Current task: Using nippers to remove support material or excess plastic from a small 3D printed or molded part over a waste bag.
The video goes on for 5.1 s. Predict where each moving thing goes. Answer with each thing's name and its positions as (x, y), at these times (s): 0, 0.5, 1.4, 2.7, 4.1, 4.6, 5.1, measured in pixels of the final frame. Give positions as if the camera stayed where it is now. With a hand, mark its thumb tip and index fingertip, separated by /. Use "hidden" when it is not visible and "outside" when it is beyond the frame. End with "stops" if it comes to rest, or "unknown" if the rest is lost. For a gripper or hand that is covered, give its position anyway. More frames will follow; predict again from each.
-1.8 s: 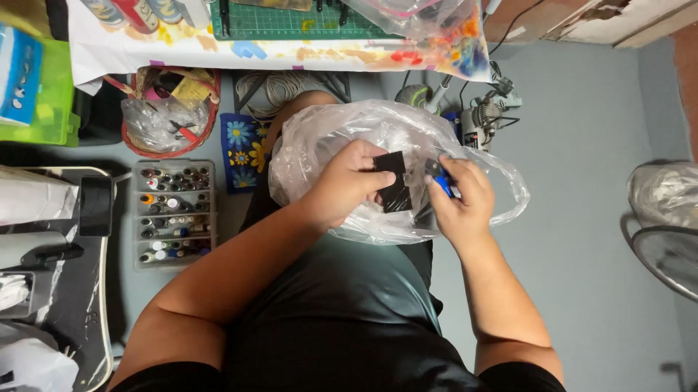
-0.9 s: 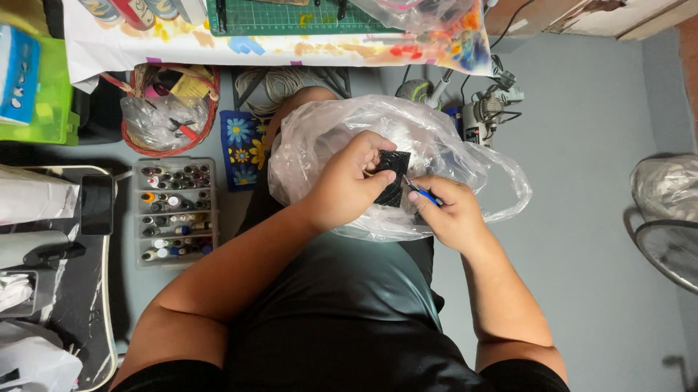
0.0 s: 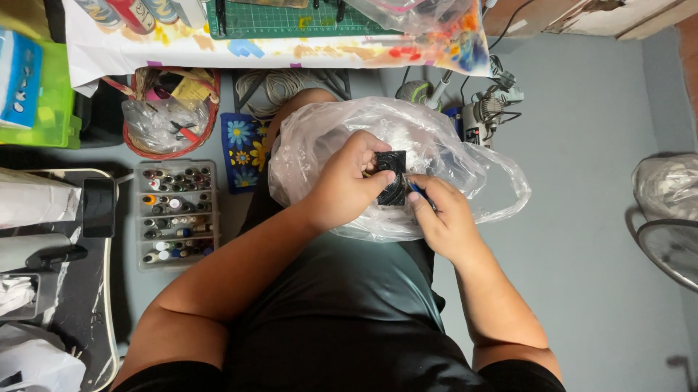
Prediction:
blue-handled nippers: (419, 192) (425, 189) (417, 197) (417, 198) (414, 200) (420, 211) (419, 204)
left hand: (389, 174)/(387, 148) (388, 172)/(385, 148) (388, 168)/(382, 145) (386, 164)/(385, 152) (394, 174)/(394, 169) (395, 180)/(396, 175) (395, 181)/(397, 174)
right hand: (413, 190)/(406, 183) (424, 188)/(417, 184) (414, 203)/(418, 187) (406, 199)/(407, 185) (412, 207)/(413, 180) (412, 213)/(409, 196) (412, 206)/(411, 188)

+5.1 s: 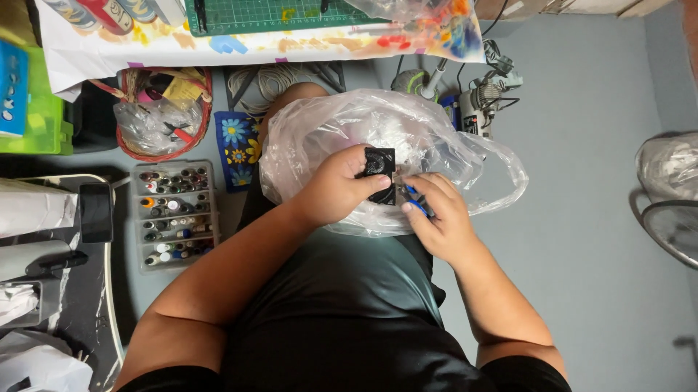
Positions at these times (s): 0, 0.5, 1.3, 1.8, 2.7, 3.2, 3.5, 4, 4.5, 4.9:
black patterned plastic part: (381, 175) (383, 179) (387, 177) (383, 172) (378, 168) (388, 166) (376, 150) (370, 138) (366, 136) (369, 141)
blue-handled nippers: (412, 197) (410, 202) (418, 199) (417, 194) (412, 190) (413, 185) (426, 171) (423, 174) (398, 180) (403, 185)
left hand: (388, 175)/(389, 168) (391, 182)/(392, 166) (385, 181)/(393, 175) (385, 177)/(392, 167) (385, 171)/(386, 159) (388, 168)/(391, 161) (372, 152)/(365, 150) (366, 140)/(361, 140) (363, 136)/(358, 133) (361, 141)/(355, 136)
right hand: (405, 200)/(404, 181) (415, 197)/(399, 197) (407, 202)/(404, 190) (407, 196)/(402, 186) (410, 195)/(403, 184) (411, 187)/(414, 172) (423, 172)/(414, 164) (412, 175)/(412, 162) (405, 173)/(387, 169) (405, 173)/(394, 172)

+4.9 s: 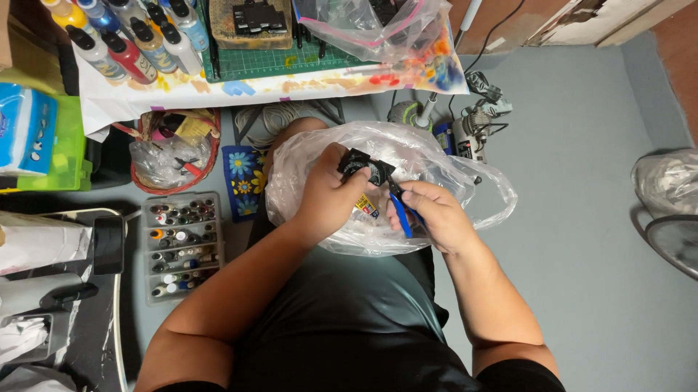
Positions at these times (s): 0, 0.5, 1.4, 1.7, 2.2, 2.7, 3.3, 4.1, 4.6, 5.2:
black patterned plastic part: (365, 167) (363, 172) (367, 173) (368, 174) (365, 174) (361, 170) (370, 182) (373, 186) (368, 184) (372, 188)
blue-handled nippers: (399, 206) (410, 194) (405, 204) (399, 210) (398, 205) (407, 201) (409, 201) (415, 199) (409, 211) (407, 203)
left hand: (358, 167)/(352, 163) (362, 172)/(355, 171) (364, 175)/(358, 172) (365, 175)/(358, 171) (360, 172)/(353, 171) (359, 171)/(354, 167) (369, 187)/(365, 172) (374, 190)/(373, 182) (367, 184)/(367, 174) (369, 190)/(372, 179)
right hand: (401, 195)/(390, 195) (414, 187)/(399, 184) (406, 198)/(394, 198) (398, 202)/(385, 203) (402, 196)/(385, 200) (396, 201)/(400, 185) (402, 200)/(407, 185) (409, 201)/(403, 192) (400, 214)/(396, 203) (400, 204)/(402, 190)

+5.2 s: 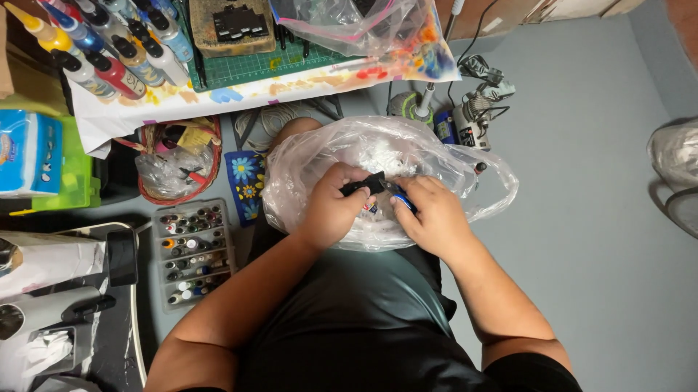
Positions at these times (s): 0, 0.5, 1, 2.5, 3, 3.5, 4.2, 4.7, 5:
blue-handled nippers: (400, 197) (399, 199) (404, 199) (404, 201) (414, 194) (406, 199) (404, 199) (417, 200) (416, 206)
left hand: (362, 186)/(364, 175) (364, 189)/(365, 175) (362, 189)/(363, 176) (368, 192)/(369, 179) stops
right hand: (394, 198)/(395, 184) (392, 200)/(392, 186) (400, 202)/(403, 185) (396, 202)/(395, 187) (405, 197)/(405, 183) (405, 203)/(410, 186) (401, 205)/(408, 187) (408, 204)/(407, 190) (407, 206)/(410, 189)

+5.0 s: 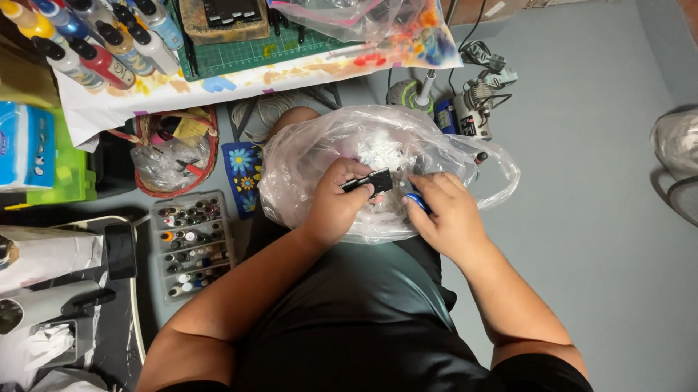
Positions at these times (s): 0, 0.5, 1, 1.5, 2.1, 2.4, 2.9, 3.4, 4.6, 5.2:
blue-handled nippers: (416, 198) (407, 198) (406, 198) (403, 194) (411, 196) (410, 197) (403, 194) (428, 189) (406, 209) (424, 199)
right hand: (407, 197)/(409, 181) (403, 199)/(406, 180) (401, 197)/(404, 180) (402, 198)/(406, 182) (402, 199)/(401, 186) (404, 198)/(408, 180) (400, 199)/(406, 181) (427, 190)/(417, 181) (405, 201)/(395, 206) (427, 187)/(413, 185)

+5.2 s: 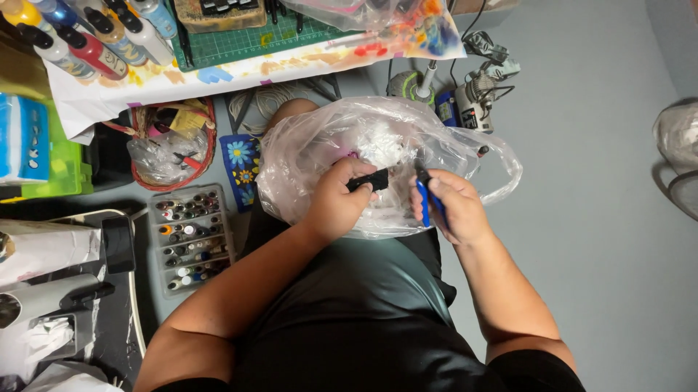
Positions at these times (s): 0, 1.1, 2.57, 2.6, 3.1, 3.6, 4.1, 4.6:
blue-handled nippers: (425, 194) (410, 192) (413, 191) (412, 191) (408, 200) (411, 191) stops
left hand: (369, 185)/(375, 169) (370, 187)/(375, 170) (368, 182)/(379, 176) (367, 181)/(379, 176) (367, 184)/(380, 181) (367, 182)/(383, 182) (367, 183)/(382, 182) (371, 185)/(380, 174)
right hand: (429, 181)/(414, 179) (404, 190)/(397, 188) (404, 192)/(407, 174) (404, 192)/(407, 173) (407, 192)/(395, 194) (407, 194)/(396, 187) (408, 195)/(398, 197) (408, 178)/(397, 183)

